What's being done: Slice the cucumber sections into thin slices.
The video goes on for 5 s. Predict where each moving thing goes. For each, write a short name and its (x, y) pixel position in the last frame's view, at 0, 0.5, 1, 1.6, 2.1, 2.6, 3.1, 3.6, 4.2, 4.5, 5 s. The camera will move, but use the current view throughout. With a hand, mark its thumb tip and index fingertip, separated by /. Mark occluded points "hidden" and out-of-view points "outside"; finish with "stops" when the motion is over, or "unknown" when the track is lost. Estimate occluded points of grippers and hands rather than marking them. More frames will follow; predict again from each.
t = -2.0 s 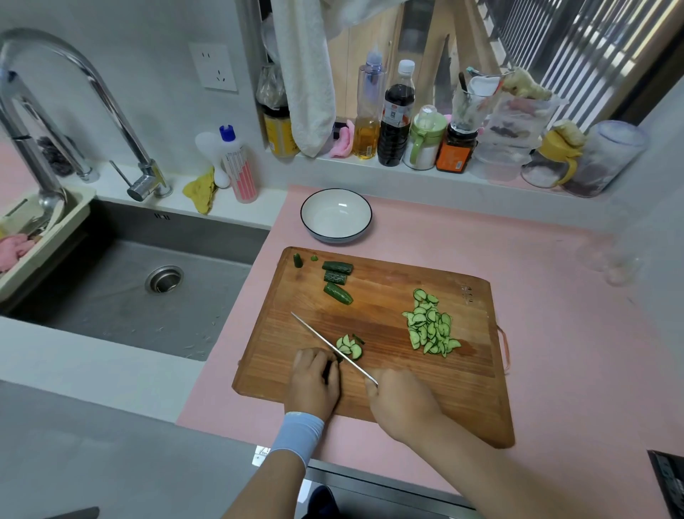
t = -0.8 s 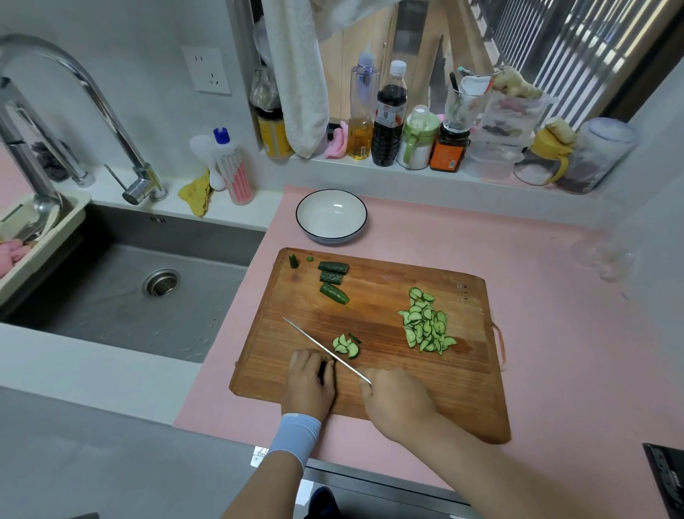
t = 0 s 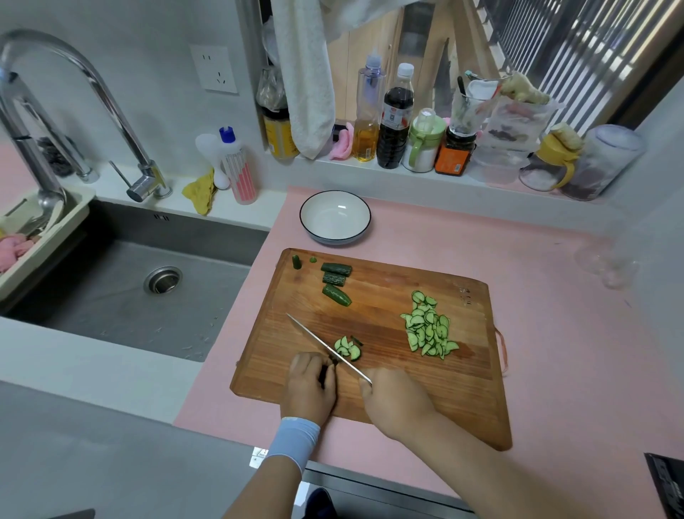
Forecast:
steel cleaver with dark handle: (338, 355) (342, 367) (337, 358) (345, 367) (335, 356) (343, 366) (336, 357) (342, 365) (338, 360) (337, 361) (345, 366)
right hand: (364, 379)/(370, 398) (370, 386)/(369, 398) (363, 380)/(372, 401) (371, 389)/(380, 412) (360, 380)/(366, 399) (369, 388)/(372, 406) (361, 381)/(370, 402) (368, 389)/(376, 411) (363, 382)/(371, 404) (362, 384)/(366, 403) (369, 390)/(379, 413)

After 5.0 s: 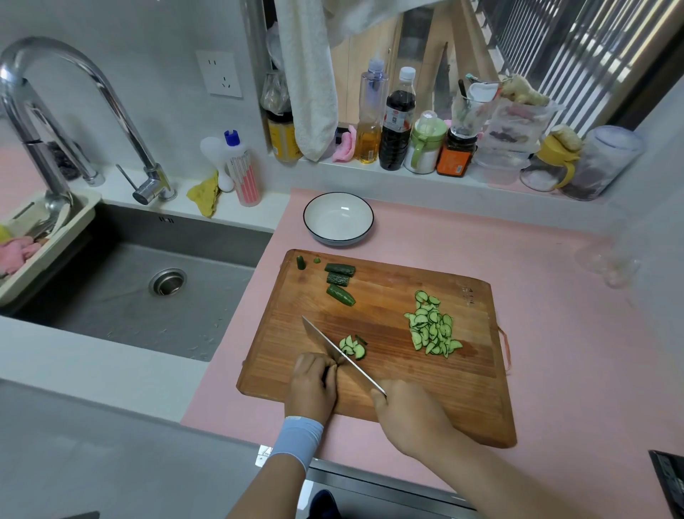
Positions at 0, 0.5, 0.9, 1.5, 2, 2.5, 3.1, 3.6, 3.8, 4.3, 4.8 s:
steel cleaver with dark handle: (351, 364) (347, 356) (386, 334) (421, 347) (422, 347) (416, 331) (414, 314) (431, 311) (439, 309) (438, 305) (425, 304)
small bunch of cucumber slices: (354, 347) (354, 347) (360, 349) (401, 332) (418, 325) (373, 351) (386, 336) (396, 329) (402, 322) (401, 326) (376, 340)
left hand: (329, 369)/(331, 370) (331, 369)/(332, 368) (350, 355)/(350, 357) (382, 333)/(405, 338) (396, 328)/(423, 337) (329, 319)/(341, 309) (381, 331)/(385, 320) (402, 328)/(397, 327) (415, 322)/(402, 322) (414, 310)/(406, 315) (394, 320)/(399, 312)
right hand: (374, 387)/(385, 410) (369, 378)/(381, 400) (407, 356)/(402, 376) (441, 366)/(436, 357) (455, 355)/(437, 341) (446, 344)/(437, 351) (434, 342)/(426, 353) (444, 341)/(436, 353) (450, 341)/(451, 357) (452, 331)/(443, 339) (443, 328)/(432, 335)

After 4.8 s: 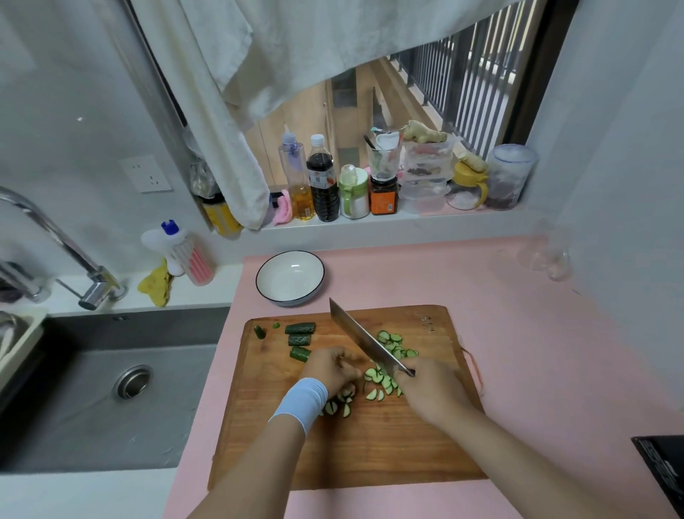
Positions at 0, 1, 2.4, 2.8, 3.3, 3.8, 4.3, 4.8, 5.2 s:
steel cleaver with dark handle: (377, 350) (328, 423) (383, 385) (376, 392) (352, 372) (338, 388) (333, 393) (330, 388) (335, 396)
tapered green cucumber section: (301, 354) (301, 354) (303, 355) (301, 352) (317, 373) (319, 388) stops
small bunch of cucumber slices: (342, 398) (342, 403) (372, 375) (386, 369) (372, 365) stops
left hand: (356, 372)/(359, 362) (261, 401)/(271, 387) (300, 383)/(314, 365) (297, 373)/(310, 343) (318, 376)/(313, 366) (319, 389)/(319, 390) stops
right hand: (399, 370)/(390, 380) (356, 439)/(363, 463) (404, 400)/(397, 424) (397, 405)/(398, 435) (371, 387)/(375, 413) (352, 398)/(343, 391) (354, 407)/(348, 389) (349, 402)/(340, 395) (356, 409)/(349, 391)

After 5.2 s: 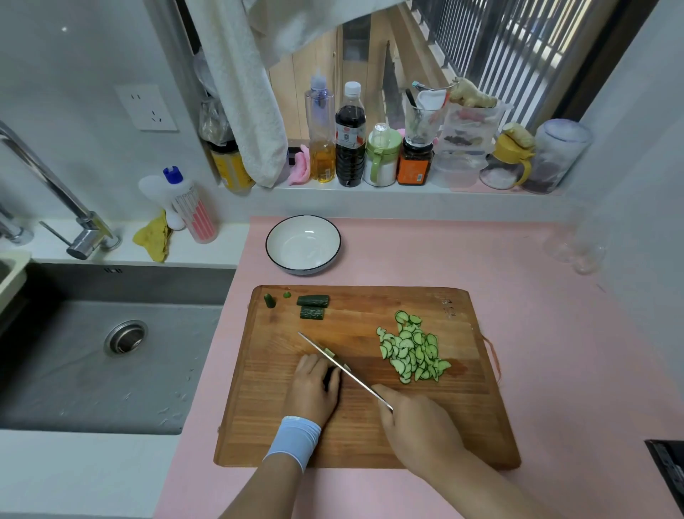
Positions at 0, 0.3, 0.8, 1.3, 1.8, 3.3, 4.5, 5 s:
steel cleaver with dark handle: (356, 379) (348, 369) (351, 379) (345, 371) (342, 376) (341, 371) (339, 372) (344, 380)
left hand: (334, 369)/(333, 366) (334, 368)/(334, 369) (332, 369)/(332, 369) (332, 371)/(332, 371) (330, 375)/(332, 371) (329, 377)/(331, 375) (327, 378)/(326, 381) (326, 379)/(325, 381)
right hand: (379, 395)/(370, 374) (372, 386)/(361, 382) (375, 395)/(367, 373) (366, 385)/(356, 375) (367, 394)/(358, 377) (367, 387)/(362, 398) (367, 388)/(359, 394) (373, 397)/(363, 397)

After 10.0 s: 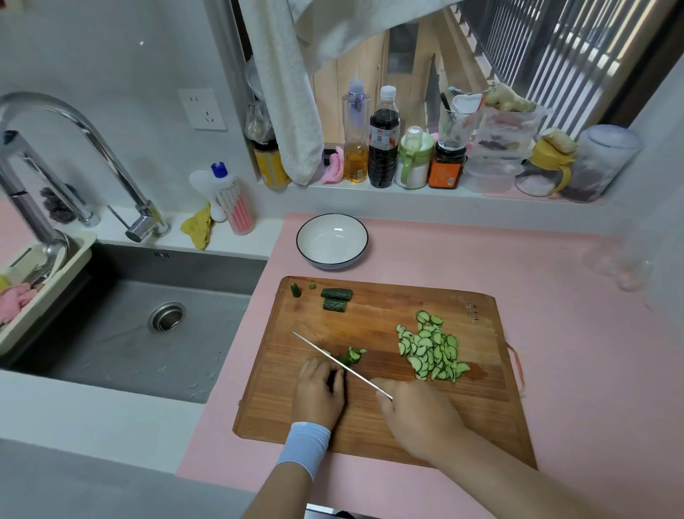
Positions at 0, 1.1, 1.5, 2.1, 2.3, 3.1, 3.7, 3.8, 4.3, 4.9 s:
right hand: (382, 387)/(369, 380) (381, 391)/(368, 384) (373, 387)/(368, 400) (380, 396)/(371, 392) (377, 392)/(370, 396) (373, 393)/(363, 385) (366, 389)/(356, 388) (364, 390)/(355, 385) (370, 399)/(359, 398) (361, 392)/(358, 399)

